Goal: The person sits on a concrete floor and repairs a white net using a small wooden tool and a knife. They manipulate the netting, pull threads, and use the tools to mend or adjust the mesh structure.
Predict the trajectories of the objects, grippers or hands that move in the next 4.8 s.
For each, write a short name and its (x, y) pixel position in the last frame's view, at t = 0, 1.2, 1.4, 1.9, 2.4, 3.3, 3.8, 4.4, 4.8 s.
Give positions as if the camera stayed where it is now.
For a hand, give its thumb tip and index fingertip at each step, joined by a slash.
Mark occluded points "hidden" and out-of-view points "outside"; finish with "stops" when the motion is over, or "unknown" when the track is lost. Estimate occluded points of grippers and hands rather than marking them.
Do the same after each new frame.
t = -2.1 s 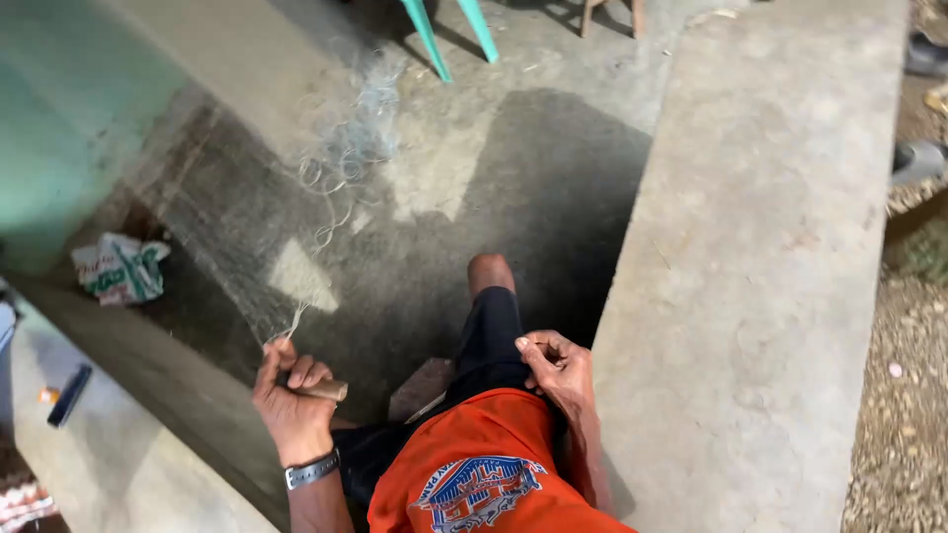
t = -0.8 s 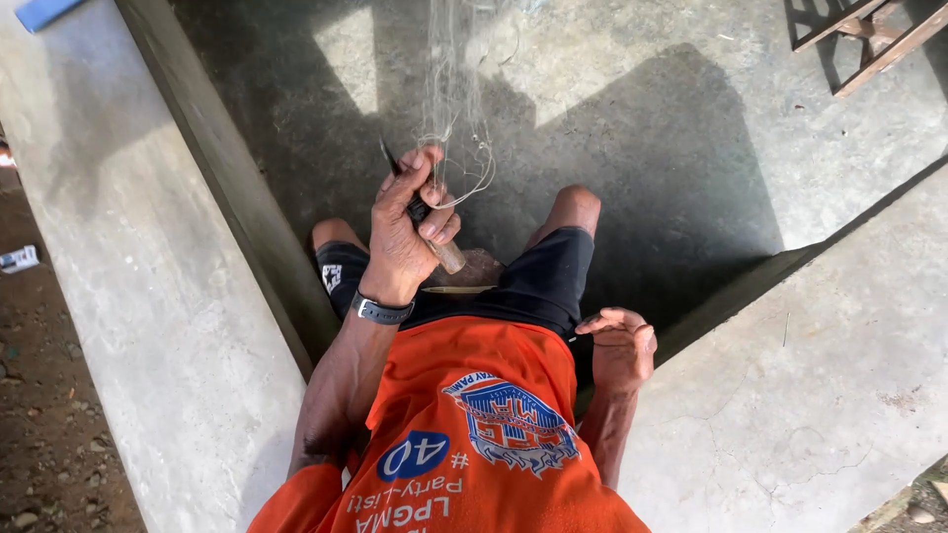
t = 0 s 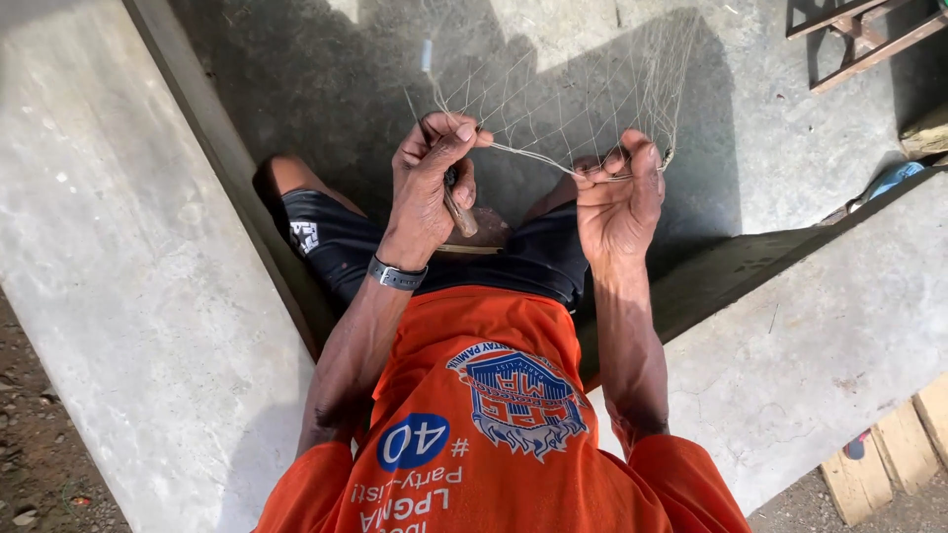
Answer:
white fishing net: (563, 104) (583, 57) (583, 71) (543, 62) (528, 49) (596, 113) (571, 93) (556, 75) (549, 70)
small wooden-handled knife: (444, 185) (417, 161) (442, 191) (468, 225) (476, 213) (476, 213) (483, 209) (508, 160) (539, 136)
left hand: (469, 130)/(465, 129) (414, 160)/(415, 163) (428, 187)/(427, 182) (454, 225)/(455, 243) (440, 83)/(444, 72) (486, 244)/(479, 224) (486, 232)/(497, 204) (507, 163)/(522, 164) (537, 147)/(543, 163)
right hand: (649, 155)/(630, 134) (584, 87)/(584, 87) (610, 98)/(593, 90) (548, 133)/(532, 124) (573, 122)/(556, 113) (593, 153)/(602, 139) (594, 153)/(595, 137) (556, 152)/(565, 129) (547, 154)/(560, 135)

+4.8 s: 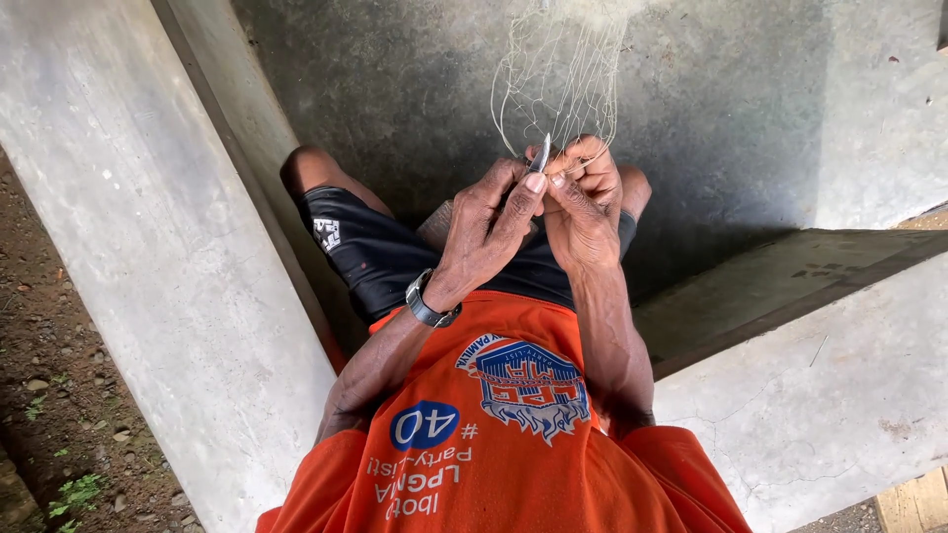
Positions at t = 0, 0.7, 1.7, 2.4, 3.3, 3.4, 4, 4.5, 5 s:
white fishing net: (560, 81) (565, 105) (518, 50) (591, 102) (574, 114) (575, 116) (644, 144) (687, 181) (680, 195)
small wooden-handled knife: (535, 167) (552, 198) (460, 190) (498, 177) (516, 194) (509, 198) (464, 195) (477, 228) (482, 229)
left hand: (530, 182)/(541, 193) (546, 199)/(548, 234) (491, 149)/(486, 158) (484, 187)/(501, 182) (505, 195)/(519, 223) (503, 198)/(517, 226) (459, 172)/(471, 178) (470, 216)/(468, 219) (460, 267)/(455, 269)
right hand: (552, 176)/(570, 153) (555, 198)/(579, 171) (538, 133)/(524, 103) (555, 195)/(576, 165) (531, 211)/(549, 176) (527, 211)/(544, 180) (649, 171)/(661, 141) (706, 217)/(715, 198) (721, 246)/(719, 222)

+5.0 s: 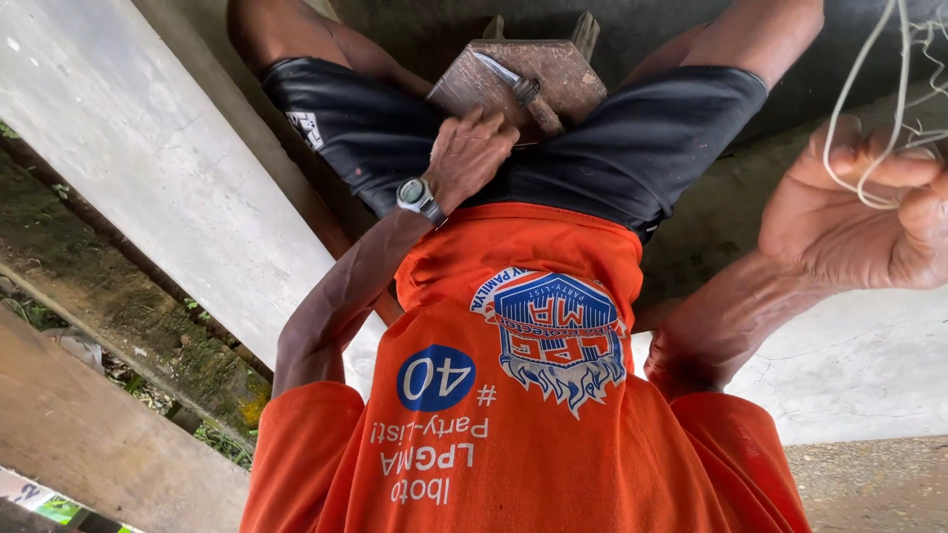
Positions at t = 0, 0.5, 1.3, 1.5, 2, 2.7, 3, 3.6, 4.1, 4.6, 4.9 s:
white fishing net: (896, 89) outside outside outside (786, 55) outside outside outside outside outside outside
wooden netting needle: (539, 159) (536, 142) (721, 127) (632, 313) hidden (526, 296) hidden hidden hidden (553, 188) (501, 143)
left hand: (504, 141)/(497, 145) (518, 157)/(506, 145) (576, 134)/(612, 146) (657, 191)/(704, 181) (632, 462)/(677, 399) (541, 149)/(587, 38) unknown
right hand: (932, 199)/outside (925, 169)/outside outside (879, 36)/outside (857, 141)/(742, 101) (678, 164)/(663, 146) (724, 119)/(690, 129) (755, 76)/(719, 98) (773, 78)/(737, 81) (849, 111)/(798, 98) (794, 79)/(756, 65)

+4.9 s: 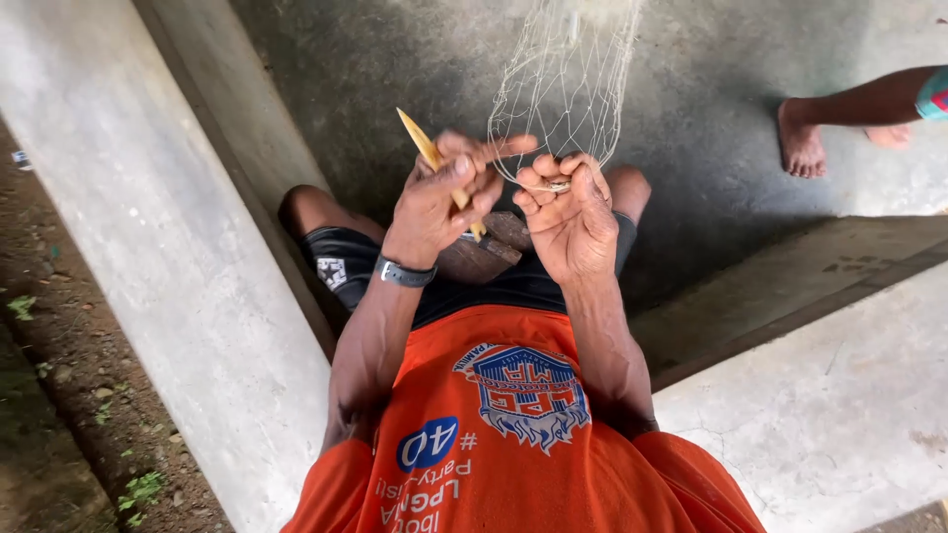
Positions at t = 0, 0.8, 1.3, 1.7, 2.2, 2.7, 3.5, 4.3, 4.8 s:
white fishing net: (563, 89) (473, 106) (502, 113) (526, 114) (506, 125) (507, 132) (497, 132) (522, 126) (528, 111)
wooden netting needle: (440, 170) (381, 204) (386, 199) (410, 241) (424, 239) (427, 248) (431, 266) (433, 222) (470, 199)
left hand: (469, 160)/(477, 158) (411, 180)/(418, 184) (425, 175)/(431, 180) (463, 205)/(465, 196) (465, 205)/(467, 199) (465, 204)/(468, 199) (459, 213)/(459, 205) (443, 223)/(435, 175) (493, 214)/(511, 189)
right hand: (583, 173)/(565, 169) (480, 201)/(485, 165) (501, 212)/(494, 186) (498, 198)/(497, 182) (484, 214)/(483, 198) (486, 227)/(483, 207) (502, 223)/(489, 206) (498, 206)/(502, 202) (502, 214)/(512, 222)

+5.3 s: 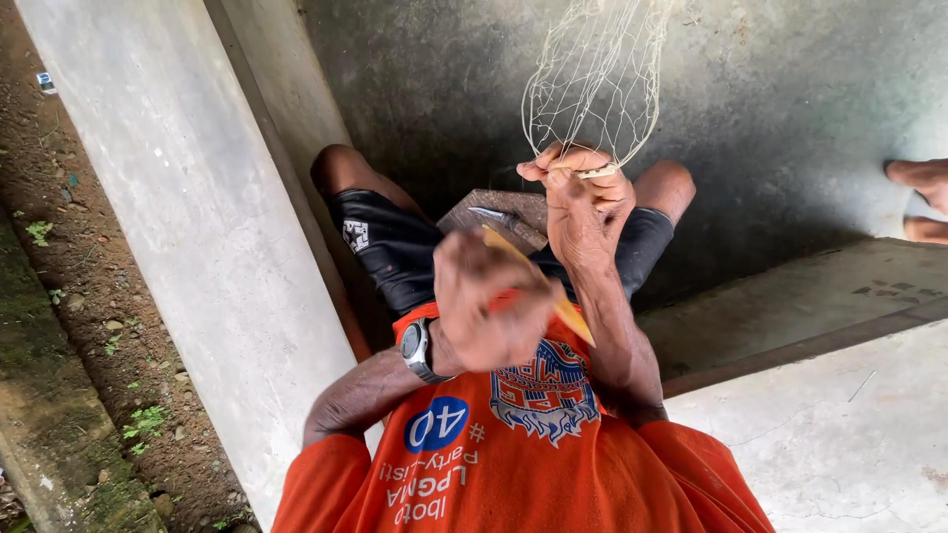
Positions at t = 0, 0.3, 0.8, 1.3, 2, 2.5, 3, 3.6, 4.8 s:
white fishing net: (595, 86) (600, 84) (640, 82) (655, 82) (643, 80) (628, 78) (610, 85) (628, 103) (615, 106)
wooden netting needle: (538, 284) (525, 214) (480, 250) (429, 274) (806, 361) (493, 153) (577, 183) (506, 275) (556, 204)
left hand: (552, 299)/(561, 297) (521, 223)/(526, 215) (456, 295)/(475, 275) (408, 256)/(423, 242) (757, 349)/(754, 336) (503, 160)/(549, 152) (593, 234)/(591, 212) (493, 263)/(509, 252) (590, 216)/(582, 200)
right hand: (555, 172)/(554, 169) (550, 182)/(556, 176) (586, 161)/(589, 158) (603, 155)/(600, 157) (579, 151)/(584, 152) (589, 183)/(588, 180) (579, 191)/(563, 183) (583, 178)/(584, 172) (606, 204)/(600, 221)

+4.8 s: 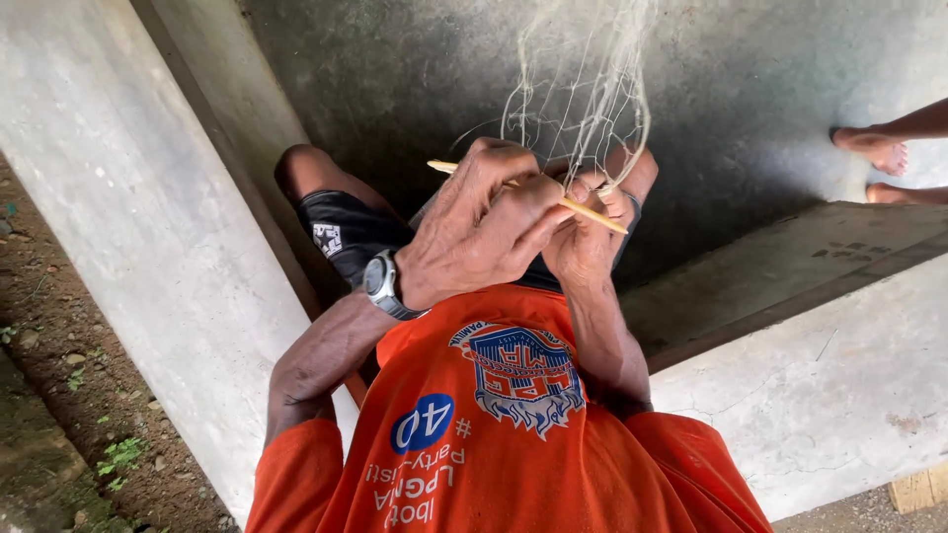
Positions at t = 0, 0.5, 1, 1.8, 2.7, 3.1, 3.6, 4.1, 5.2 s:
white fishing net: (581, 89) (569, 87) (590, 101) (644, 82) (562, 85) (603, 103) (586, 108) (549, 89) (525, 89)
wooden netting needle: (530, 192) (440, 406) (499, 329) (521, 155) (567, 189) (431, 333) (496, 318) (448, 173) (440, 166)
left hand: (565, 202)/(556, 186) (460, 390)/(479, 357) (488, 313)/(500, 307) (578, 158)/(575, 175) (599, 230)/(590, 239) (416, 314)/(436, 294) (484, 309)/(498, 297) (492, 161)/(511, 142) (487, 162)/(473, 147)
right hand: (579, 188)/(575, 206) (555, 167)/(543, 184) (546, 192)/(548, 178) (622, 195)/(604, 201) (565, 189)/(553, 188) (564, 197)/(547, 206) (577, 186)/(560, 187) (578, 184)/(541, 159) (508, 194)/(531, 141)

